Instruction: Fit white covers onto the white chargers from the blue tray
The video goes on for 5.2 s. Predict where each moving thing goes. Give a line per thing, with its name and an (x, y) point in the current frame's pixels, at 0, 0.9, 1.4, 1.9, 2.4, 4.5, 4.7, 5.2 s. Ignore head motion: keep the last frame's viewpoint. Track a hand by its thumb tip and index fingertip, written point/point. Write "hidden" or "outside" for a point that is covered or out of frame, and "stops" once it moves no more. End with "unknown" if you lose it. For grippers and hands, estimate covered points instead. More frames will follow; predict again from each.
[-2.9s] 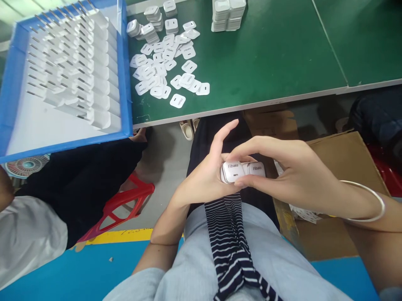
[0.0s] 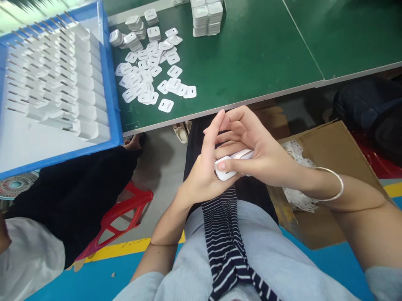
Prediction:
white charger with cover: (224, 169) (214, 167) (198, 153) (171, 152) (23, 174) hidden hidden hidden
white charger with cover: (243, 156) (238, 161) (219, 145) (188, 134) (13, 103) hidden hidden hidden
pair of white chargers: hidden hidden hidden hidden hidden outside (272, 35) (140, 152)
left hand: (254, 183)/(218, 112) (245, 182)/(215, 117) (227, 163)/(202, 109) (199, 152)/(156, 105) (45, 165)/outside (149, 129)/(119, 98) (186, 141)/(176, 118) (151, 146)/(144, 136)
right hand: (217, 166)/(216, 131) (234, 140)/(229, 126) (225, 140)/(210, 128) (191, 137)/(186, 121) (30, 118)/outside outside (255, 54)/(279, 23) (158, 162)/(138, 136)

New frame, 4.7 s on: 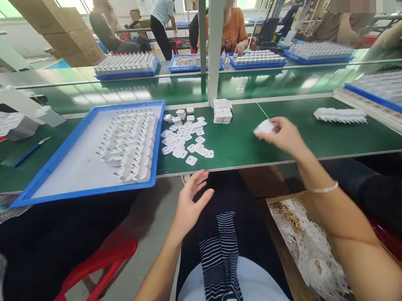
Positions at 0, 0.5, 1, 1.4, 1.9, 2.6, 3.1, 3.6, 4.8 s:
pair of white chargers: (266, 129) (174, 192) (177, 195) (182, 196) (184, 197) (185, 197) (185, 196) (183, 189) (218, 186)
small bunch of white covers: hidden hidden (197, 149) (197, 144) (180, 143) (175, 145) (183, 143) (188, 159) (219, 168)
left hand: (210, 188)/(203, 170) (184, 188)/(177, 179) (184, 195)/(177, 183) (190, 197)/(182, 186) (193, 198)/(185, 187) (194, 199)/(187, 188) (194, 198)/(187, 186) (192, 193)/(185, 178) (232, 197)/(222, 177)
right hand: (257, 137)/(269, 123) (186, 202)/(178, 180) (198, 155)/(201, 149) (199, 149)/(196, 140) (180, 150)/(177, 145) (176, 152)/(175, 143) (185, 145)/(177, 141) (186, 162)/(184, 154) (223, 164)/(219, 161)

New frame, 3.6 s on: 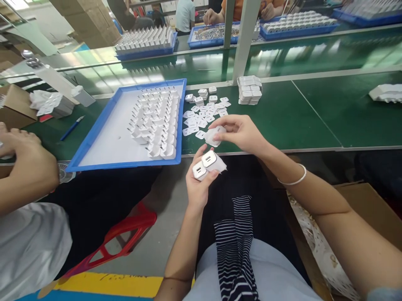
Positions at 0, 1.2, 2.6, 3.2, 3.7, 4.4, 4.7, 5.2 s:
pair of white chargers: (208, 166) (246, 166) (245, 167) (247, 169) (249, 170) stops
small bunch of white covers: (214, 136) (248, 147) (243, 148) (244, 149) (244, 150) stops
white printed charger cover: hidden hidden (279, 162) (263, 161) (261, 162) stops
left hand: (218, 170)/(209, 156) (260, 177)/(251, 156) (257, 174)/(252, 154) (258, 173)/(256, 154) (259, 173)/(259, 154) (258, 175)/(260, 157) stops
right hand: (212, 139)/(209, 131) (253, 142)/(248, 139) (283, 156)/(274, 160) (268, 163)/(254, 157) (265, 164)/(251, 156) (263, 164)/(252, 160) (264, 165)/(252, 161) (263, 167)/(255, 157)

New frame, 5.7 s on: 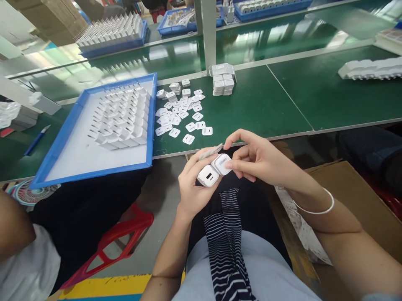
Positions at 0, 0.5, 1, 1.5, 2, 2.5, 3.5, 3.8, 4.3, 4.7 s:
pair of white chargers: (214, 171) (216, 170) (219, 171) (223, 173) (226, 170) (232, 172) (234, 170) (233, 170) stops
small bunch of white covers: (211, 151) (213, 151) (216, 152) (221, 153) (228, 152) (234, 154) (236, 153) (232, 155) (228, 154) (228, 155)
white printed charger cover: (223, 164) (225, 164) (228, 165) (232, 167) (235, 166) (241, 169) (242, 166) (242, 167) hidden hidden
white printed charger cover: hidden hidden hidden hidden hidden hidden hidden (239, 153) (231, 171) (231, 172)
left hand: (225, 173)/(222, 156) (227, 173)/(223, 155) (230, 175)/(226, 157) (236, 177)/(232, 159) (243, 179)/(233, 159) (248, 187)/(240, 164) (248, 178)/(240, 160) (247, 178)/(240, 162) (246, 176)/(241, 161) (249, 178)/(241, 165)
right hand: (225, 166)/(228, 152) (226, 164)/(229, 154) (227, 167)/(229, 154) (232, 168)/(235, 153) (242, 165)/(235, 151) (240, 155)/(237, 156) (245, 156)/(241, 156) (241, 157)/(230, 150) (237, 171)/(220, 168) (235, 171)/(224, 170)

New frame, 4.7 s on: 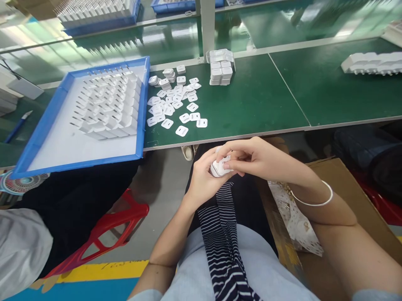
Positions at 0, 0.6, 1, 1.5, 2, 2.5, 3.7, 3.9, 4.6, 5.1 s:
pair of white chargers: (222, 166) (222, 168) (222, 168) (223, 168) (228, 168) (230, 170) (231, 177) (229, 176) stops
small bunch of white covers: (220, 149) (220, 150) (221, 149) (222, 150) (222, 151) hidden hidden hidden (226, 155) (226, 155)
white printed charger cover: hidden hidden hidden hidden (238, 164) (240, 166) (242, 176) (239, 177) hidden hidden
white printed charger cover: (222, 166) (222, 167) (222, 167) (221, 167) (222, 167) (224, 169) (225, 154) (219, 165) (224, 172) (223, 172)
left hand: (241, 173)/(234, 160) (240, 173)/(235, 159) (239, 173)/(235, 159) (238, 173)/(235, 156) (240, 178)/(235, 161) (243, 181)/(237, 166) (243, 190)/(239, 168) (243, 188)/(237, 168) (245, 187)/(240, 165) (244, 184)/(239, 165)
right hand: (227, 166)/(216, 165) (227, 167)/(214, 166) (224, 166)/(210, 170) (224, 164)/(210, 164) (227, 173)/(216, 164) (231, 175)/(224, 169) (230, 152)/(220, 161) (226, 166)/(218, 173) (230, 177)/(225, 177) (228, 177)/(222, 177)

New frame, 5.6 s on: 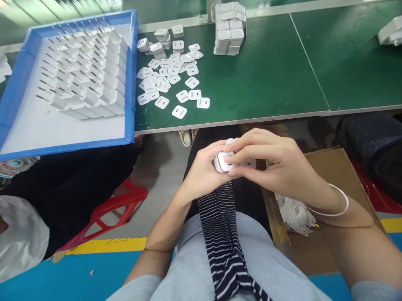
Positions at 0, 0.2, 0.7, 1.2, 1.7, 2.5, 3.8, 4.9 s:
pair of white chargers: (234, 163) (235, 163) (234, 160) (224, 156) (229, 158) (224, 155) (158, 149) (105, 134)
small bunch of white covers: (231, 141) (231, 142) (232, 138) (220, 138) (223, 138) (221, 135) (111, 153) hidden
white printed charger cover: (247, 162) (248, 163) (246, 156) (233, 151) (239, 151) (235, 150) hidden hidden
white printed charger cover: (226, 161) (227, 162) (223, 161) (215, 159) (220, 162) (215, 158) hidden hidden
left hand: (250, 176)/(246, 156) (251, 178)/(246, 155) (249, 171)/(250, 147) (234, 160)/(235, 143) (239, 158)/(239, 141) (242, 164)/(237, 140) (159, 185)/(129, 147) (67, 114)/(81, 106)
right hand: (233, 167)/(228, 169) (233, 167)/(228, 171) (233, 169)/(242, 123) (217, 164)/(222, 133) (225, 156)/(229, 132) (244, 144)/(237, 123) (150, 145)/(152, 126) (122, 138)/(110, 100)

